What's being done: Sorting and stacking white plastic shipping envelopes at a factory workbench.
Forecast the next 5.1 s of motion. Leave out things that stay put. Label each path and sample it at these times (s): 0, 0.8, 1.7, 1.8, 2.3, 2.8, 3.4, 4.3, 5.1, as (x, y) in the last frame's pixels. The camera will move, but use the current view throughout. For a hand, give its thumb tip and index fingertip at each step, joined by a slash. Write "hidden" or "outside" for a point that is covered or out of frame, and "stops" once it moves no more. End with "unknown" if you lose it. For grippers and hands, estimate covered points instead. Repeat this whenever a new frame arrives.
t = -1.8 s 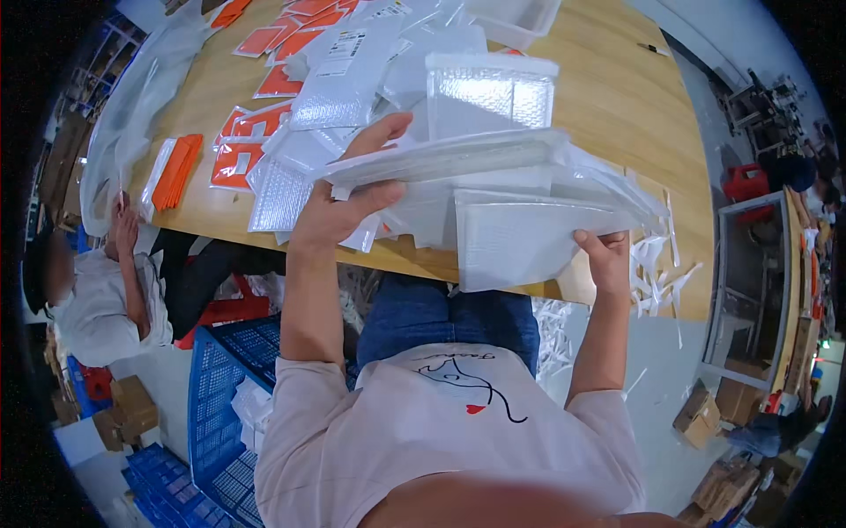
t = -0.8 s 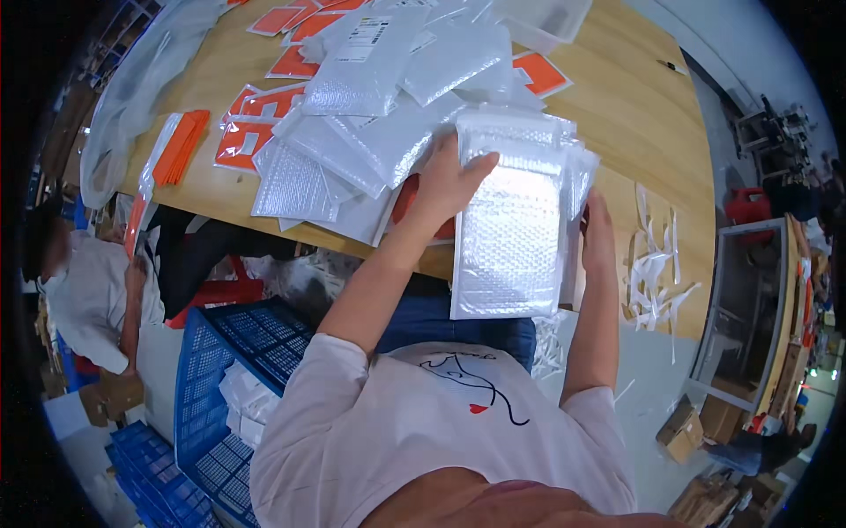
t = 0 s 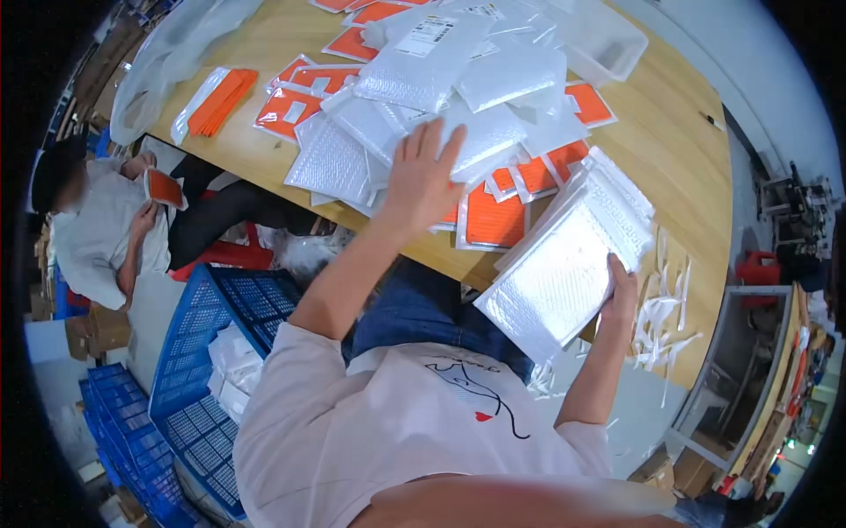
thick stack of white bubble envelopes: (571, 253) (574, 261) (562, 270) (562, 268) (558, 258) (550, 273) (554, 253) stops
white bubble envelope with shipping label: (420, 59) (482, 152) (548, 256) (547, 253) (479, 156) (584, 242) (559, 236) hidden hidden
white bubble envelope: hidden hidden (486, 71) (486, 71) (486, 71) (486, 71) (471, 64) (553, 262) (565, 256)
left hand: (459, 174)/(460, 133) (420, 83)/(416, 65) (518, 191)/(506, 197) (516, 193)/(506, 199) (484, 82)/(487, 82) (526, 268)/(538, 263) (452, 90)/(451, 80) (549, 186)/(547, 175) (516, 92)/(516, 87)

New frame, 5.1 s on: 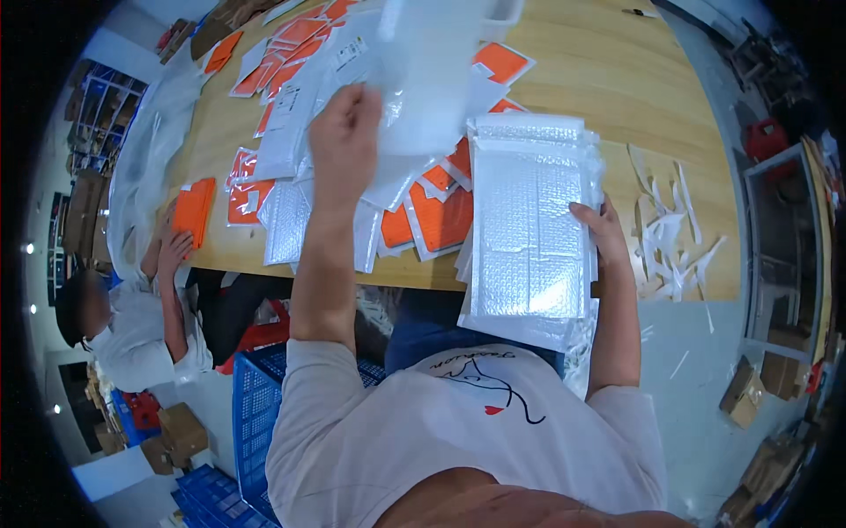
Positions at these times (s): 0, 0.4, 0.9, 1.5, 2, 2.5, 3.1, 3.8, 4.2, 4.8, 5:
white bubble envelope with shipping label: (426, 77) (530, 203) (532, 197) (534, 202) (524, 200) hidden hidden hidden hidden hidden hidden
few white bubble envelopes: (304, 99) (304, 99) (304, 99) (313, 71) (280, 60) (461, 218) (526, 186) (532, 188) (529, 184) hidden hidden
white bubble envelope: hidden hidden hidden hidden hidden hidden (378, 80) (378, 80) (394, 41) (527, 196) (522, 194)
left hand: (380, 104)/(383, 98) (459, 226)/(450, 200) (330, 129)/(311, 107) (274, 124)/(274, 104) (231, 120)/(234, 95) (496, 137)/(488, 133) (455, 183)/(436, 146) (388, 114)/(390, 92) (366, 96)/(368, 76) (495, 248)/(493, 195) (477, 224)/(470, 186)
right hand: (575, 210)/(579, 193) (590, 201)/(581, 193) (585, 204)/(584, 191) (585, 205)/(584, 191) (578, 203)/(581, 188) (576, 203)/(579, 187) (599, 195)/(578, 188) (588, 209)/(582, 189) (587, 210)/(581, 189) (591, 205)/(583, 183) (596, 204)/(585, 181)

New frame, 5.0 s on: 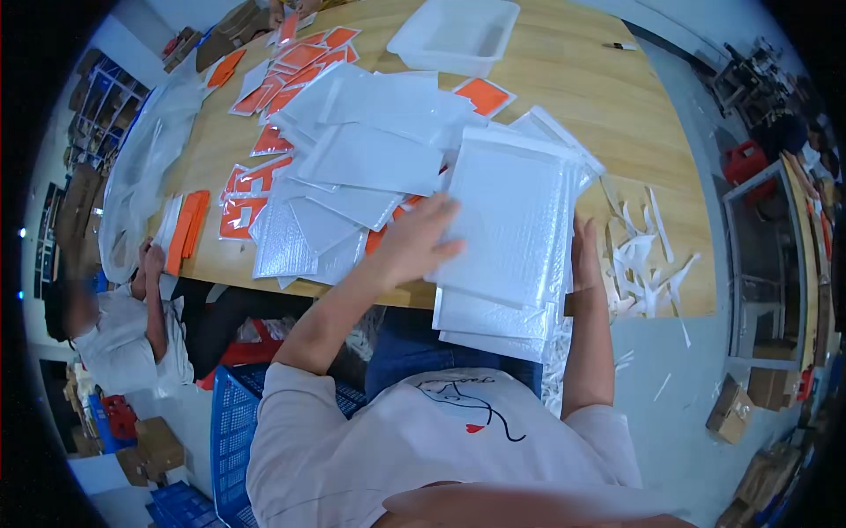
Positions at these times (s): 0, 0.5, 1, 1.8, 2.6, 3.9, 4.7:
thick stack of white bubble envelopes: (509, 238) (502, 238) (500, 237) (500, 250) (500, 239) (506, 235) (529, 198)
white bubble envelope: (502, 218) (468, 219) (472, 221) hidden hidden hidden hidden
white bubble envelope: (373, 160) (373, 160) (394, 149) (470, 188) (505, 170) (500, 236) hidden
left hand: (460, 245)/(455, 210) (381, 169)/(393, 136) (391, 136)/(402, 119) (392, 180)/(406, 162) (416, 210)/(410, 204) (474, 233)/(457, 194) (460, 265)/(437, 188)
right hand: (572, 228)/(563, 209) (564, 236)/(564, 213) (559, 240)/(558, 221) (562, 231)/(560, 214) (594, 205)/(603, 195) (548, 251)/(560, 216) (548, 270)/(562, 218)

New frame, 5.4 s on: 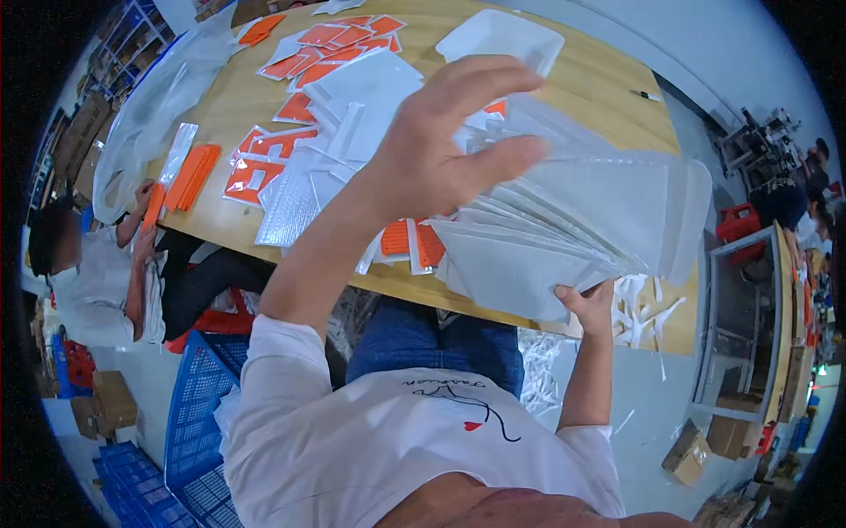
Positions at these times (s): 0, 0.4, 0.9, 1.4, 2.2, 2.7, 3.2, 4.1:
thick stack of white bubble envelopes: (555, 231) (551, 233) (532, 225) (535, 221) (539, 238) (536, 218) (481, 286) (454, 313)
left hand: (519, 143)/(535, 83) (548, 159)/(550, 154) (411, 161)/(421, 135) (435, 132)/(486, 152) (451, 197)/(467, 188) (474, 196)/(470, 165) (431, 307)/(430, 243) (307, 272)/(294, 256)
right hand: (556, 289)/(570, 255) (555, 290)/(570, 253) (554, 298)/(572, 254) (553, 302)/(571, 260) (534, 300)/(556, 265) (553, 262)/(589, 231) (513, 321)/(540, 284) (510, 258)/(541, 207)

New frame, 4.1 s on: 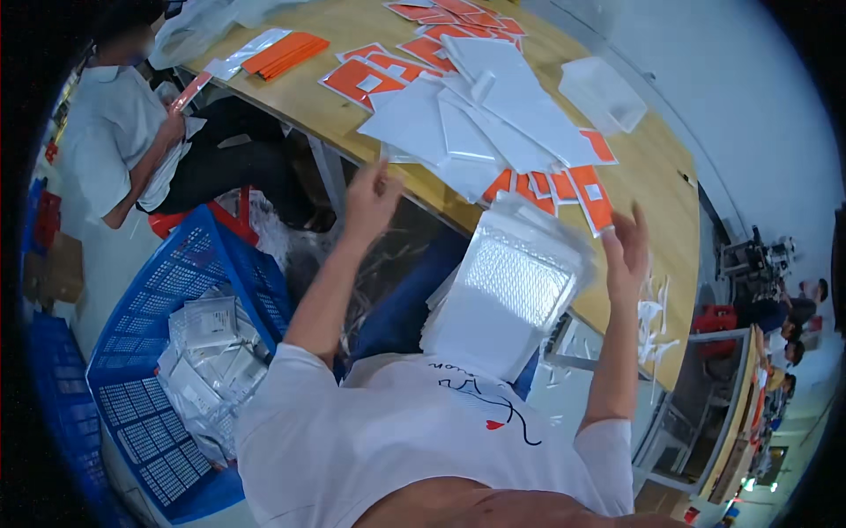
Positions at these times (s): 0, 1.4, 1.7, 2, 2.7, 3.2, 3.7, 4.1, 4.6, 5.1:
loose bunch of white bubble envelopes: (463, 129) (466, 142) (463, 141) (458, 140) (465, 137) (458, 136) (457, 154) (454, 152) (477, 148) (478, 152)
white bubble envelope: (529, 112) (496, 125) (486, 125) (495, 129) (654, 126) (517, 138) (460, 142) (457, 139) hidden hidden
left hand: (400, 184)/(390, 165) (431, 132)/(422, 145) (433, 131)/(421, 143) (436, 128)/(422, 142) (431, 121)/(421, 142) (435, 125)/(424, 141) (435, 136)/(420, 143) (437, 139)/(424, 137) (462, 134)/(452, 126) (451, 138)/(443, 132)
right hand: (605, 237)/(633, 211) (544, 146)/(554, 142) (535, 158)/(542, 137) (552, 176)/(549, 157) (659, 158)/(662, 146) (557, 142)/(567, 127) (542, 132)/(552, 129) (545, 136)/(544, 139) (545, 157)/(537, 161) (560, 147)/(554, 148)

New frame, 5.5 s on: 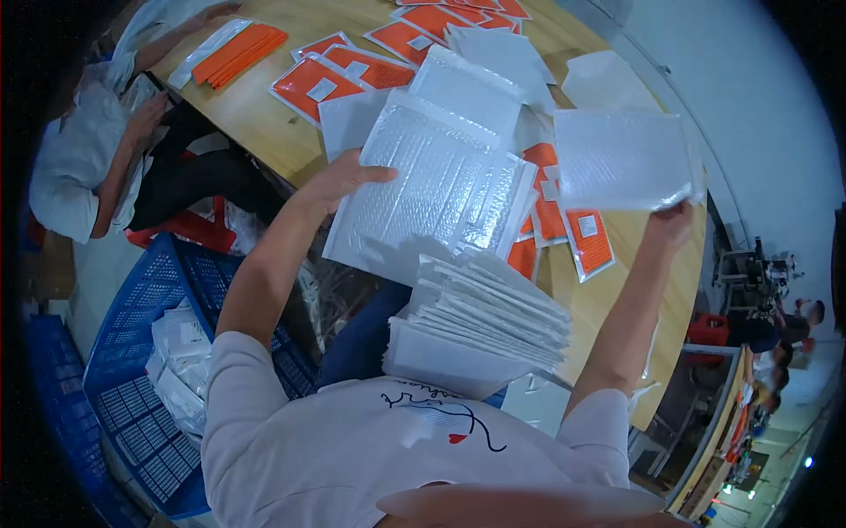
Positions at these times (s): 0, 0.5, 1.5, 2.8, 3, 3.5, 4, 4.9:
loose bunch of white bubble envelopes: (430, 185) (424, 181) (458, 174) (444, 166) (432, 168) (415, 157) (438, 183) (454, 141)
white bubble envelope: (625, 160) (461, 186) (462, 170) hidden hidden hidden hidden hidden
white bubble envelope: hidden hidden (553, 184) (551, 196) (586, 189) (537, 184) (439, 205) (451, 155)
left hand: (396, 179)/(397, 162) (392, 141)/(384, 151) (400, 174)/(401, 156) (397, 149)/(401, 139) (390, 148)/(393, 138) (394, 145)/(400, 135) (406, 149)/(410, 149) (443, 116)/(438, 87)
right hand: (681, 201)/(678, 182) (561, 157)/(560, 152) (552, 195)/(546, 187) (590, 189)/(585, 182) (667, 200)/(662, 192) (638, 116)/(627, 100) (529, 172)/(529, 172) (524, 156)/(517, 146)

